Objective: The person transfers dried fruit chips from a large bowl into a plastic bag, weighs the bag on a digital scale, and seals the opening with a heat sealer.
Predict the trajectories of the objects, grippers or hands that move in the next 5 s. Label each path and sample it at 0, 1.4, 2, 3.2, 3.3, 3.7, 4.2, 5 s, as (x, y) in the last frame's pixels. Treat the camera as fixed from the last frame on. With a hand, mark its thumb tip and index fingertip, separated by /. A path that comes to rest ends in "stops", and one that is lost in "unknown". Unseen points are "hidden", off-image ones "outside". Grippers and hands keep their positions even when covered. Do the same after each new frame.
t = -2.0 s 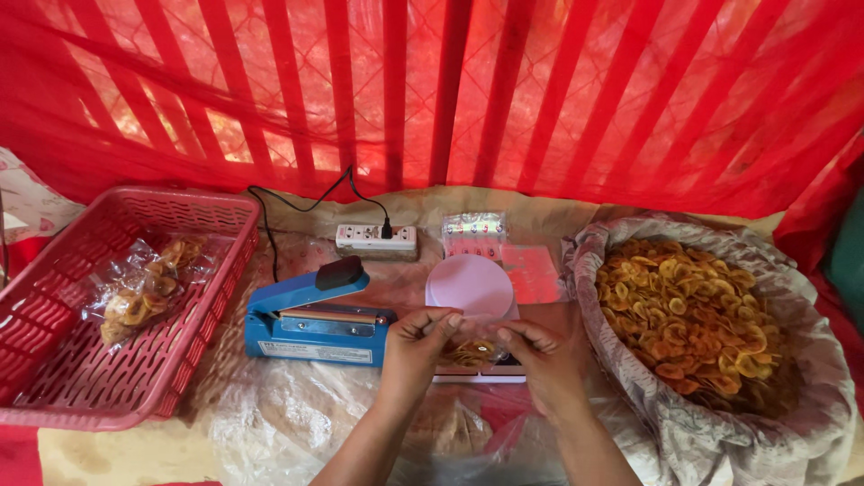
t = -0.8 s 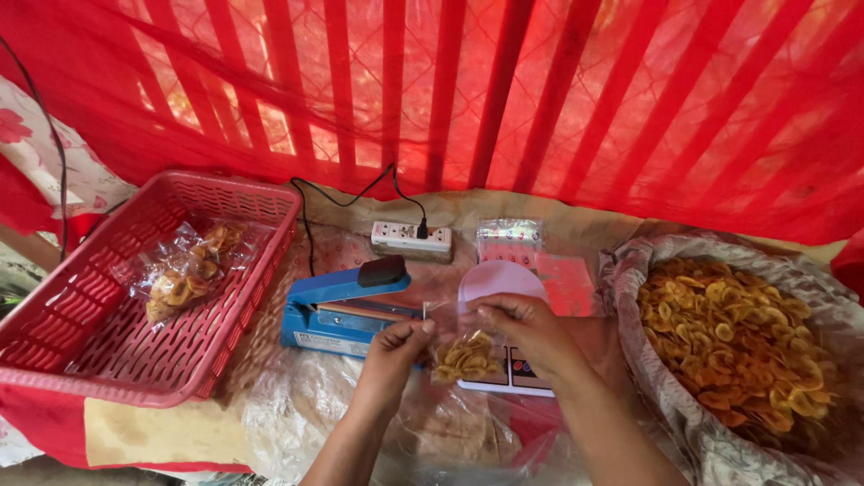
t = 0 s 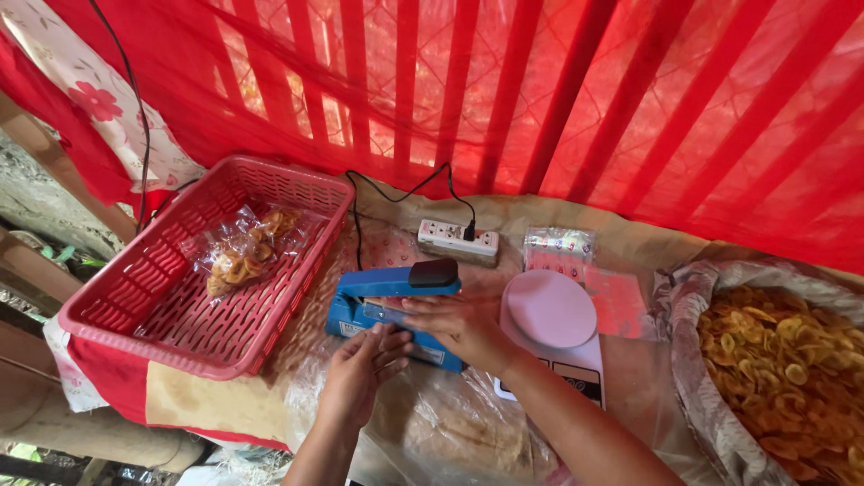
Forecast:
left hand: (375, 328)/(393, 330) (393, 318)/(404, 324) (391, 319)/(403, 325) (396, 318)/(409, 328) (397, 319)/(411, 329) stops
right hand: (426, 330)/(406, 318) (434, 286)/(420, 257) (451, 314)/(439, 288) (462, 313)/(447, 298) (462, 314)/(447, 299) (460, 316)/(447, 298) (452, 306)/(437, 283) (453, 314)/(436, 288)

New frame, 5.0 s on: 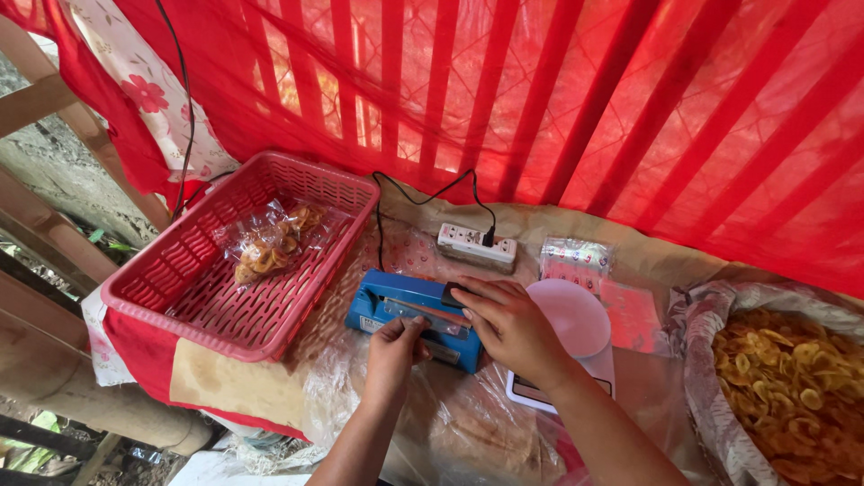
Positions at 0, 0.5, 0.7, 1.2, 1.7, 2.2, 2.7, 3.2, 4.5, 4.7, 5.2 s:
small clear bag of chips: (424, 316) (422, 314) (422, 313) (420, 303) (422, 307) (421, 305) (423, 306) (419, 314) (527, 382) (524, 382) (515, 385)
left hand: (418, 318)/(426, 329) (417, 317)/(425, 329) (417, 317)/(426, 328) (408, 313)/(421, 322) (414, 317)/(425, 328) (412, 316)/(423, 325) (414, 316)/(422, 329) (413, 319)/(421, 334) (511, 379)/(519, 356) (505, 378)/(514, 359) (496, 377)/(506, 361)
right hand: (469, 316)/(453, 290) (470, 323)/(455, 297) (472, 325)/(457, 299) (469, 318)/(461, 297) (474, 322)/(461, 301) (473, 322)/(460, 301) (472, 323)/(460, 304) (468, 319)/(457, 298) (520, 385)/(510, 370) (520, 383)/(508, 369) (509, 383)/(497, 371)

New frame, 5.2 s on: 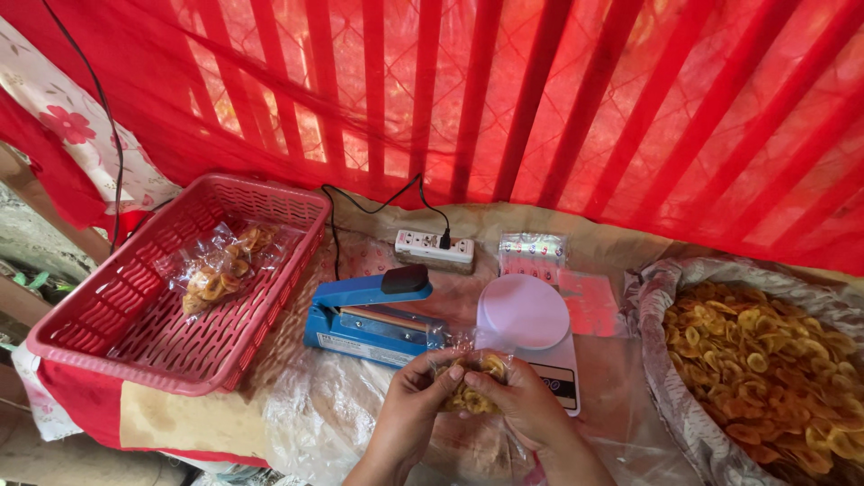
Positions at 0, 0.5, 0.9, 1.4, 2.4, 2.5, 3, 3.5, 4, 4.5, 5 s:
small clear bag of chips: (473, 377) (317, 298) (244, 266) (238, 274) stops
small clear plastic bag: hidden hidden hidden (585, 297) (537, 306) (541, 307) (555, 345) (567, 356) (565, 335) (582, 310) (565, 302)
left hand: (455, 371)/(465, 354) (286, 283)/(297, 280) (267, 258)/(249, 231) (532, 365)/(543, 340) (508, 302)/(513, 304) (513, 325)/(487, 285) (560, 332)/(550, 316) (568, 338)/(538, 290) (547, 328)/(556, 318) (555, 343)/(575, 311) (538, 309)/(554, 280)
right hand: (470, 375)/(458, 366) (493, 362)/(480, 340) (586, 308)/(597, 290) (595, 308)/(597, 304) (589, 320)/(584, 316) (592, 321)/(591, 317) (574, 348)/(573, 345) (582, 348)/(582, 340) (593, 340)/(587, 323) (595, 335)/(586, 304) (679, 332)/(683, 305)

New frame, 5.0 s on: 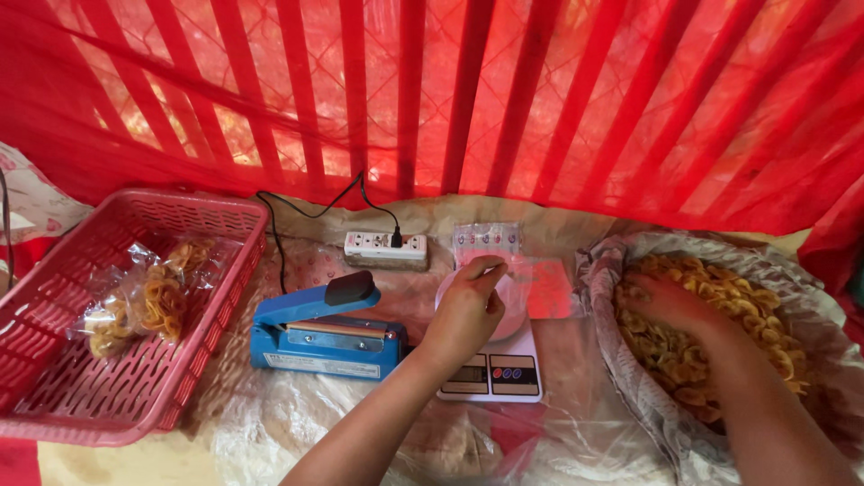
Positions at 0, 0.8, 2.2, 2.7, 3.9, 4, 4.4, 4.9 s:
handful of dried chips: (635, 292) (676, 278) (534, 264) (514, 283) hidden hidden hidden hidden
handful of dried chips: hidden hidden hidden hidden (697, 309) (706, 302) (723, 281) (527, 251)
left hand: (492, 296)/(505, 266) (503, 300)/(517, 267) (504, 276)/(507, 250) (508, 289)/(517, 265) (487, 264)/(501, 262) (486, 266)/(502, 254) (495, 270)/(508, 257) (509, 264)/(512, 253)
right hand: (627, 301)/(629, 275) (677, 278)/(666, 264) (529, 271)/(532, 260) (534, 266)/(527, 260) (704, 312)/(701, 287) (703, 310)/(700, 287) (714, 284)/(718, 265) (527, 256)/(525, 236)

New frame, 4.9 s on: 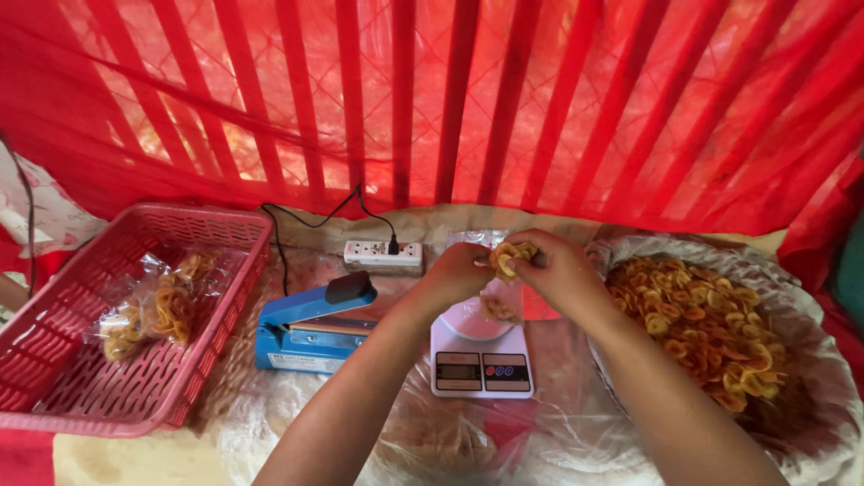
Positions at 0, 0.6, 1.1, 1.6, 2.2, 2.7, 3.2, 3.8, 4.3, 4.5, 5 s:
small clear plastic bag: (497, 294) (485, 293) (484, 284) (492, 284) (488, 273) (486, 304) (480, 303) (486, 301) (496, 294) (494, 295) (480, 290)
handful of dried chips: (509, 258) (499, 263) (491, 276) hidden hidden hidden hidden hidden hidden hidden hidden
handful of dried chips: hidden hidden hidden hidden hidden hidden hidden (662, 360) (607, 283) (527, 263) (483, 296)
left hand: (495, 272)/(499, 262) (491, 268)/(494, 269) (476, 271)/(490, 261) (473, 275)/(484, 260) (470, 265)/(475, 248) (463, 334)/(481, 325) (451, 320)/(468, 313) (474, 310)/(482, 300) (484, 282)/(494, 275) (487, 279)/(497, 269) (474, 272)/(489, 263)
right hand: (509, 261)/(507, 244) (504, 269)/(499, 250) (503, 267)/(497, 258) (508, 257)/(519, 259) (512, 265)/(512, 268) (528, 340)/(515, 327) (650, 366)/(662, 342) (663, 360)/(658, 351) (620, 281)/(613, 272) (538, 262)/(534, 254) (506, 270)/(501, 261)

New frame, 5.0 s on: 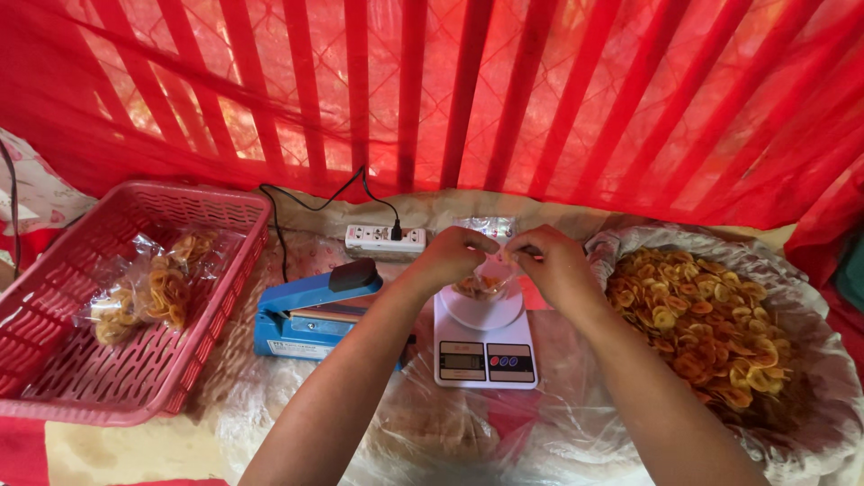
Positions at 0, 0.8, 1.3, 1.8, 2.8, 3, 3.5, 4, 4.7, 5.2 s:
small clear plastic bag: (485, 277) (490, 296) (487, 301) (484, 301) (484, 301) (484, 301) (484, 304) (482, 308) (505, 303) (497, 279)
single dried chip: hidden hidden hidden hidden (645, 324) (584, 349) hidden hidden hidden hidden
left hand: (478, 259)/(494, 250) (481, 304)/(496, 295) (468, 298)/(489, 285) (452, 328)/(491, 304) (443, 329)/(476, 308) (449, 326)/(481, 308) (445, 335)/(475, 315) (458, 352)/(476, 340) (471, 306)/(470, 296) (457, 290)/(462, 278)
right hand: (512, 257)/(507, 248) (514, 301)/(506, 290) (653, 303)/(645, 291) (650, 321)/(656, 291) (657, 329)/(652, 319) (604, 358)/(595, 346) (519, 328)/(518, 314) (527, 366)/(501, 334) (532, 311)/(541, 305) (535, 294)/(528, 282)

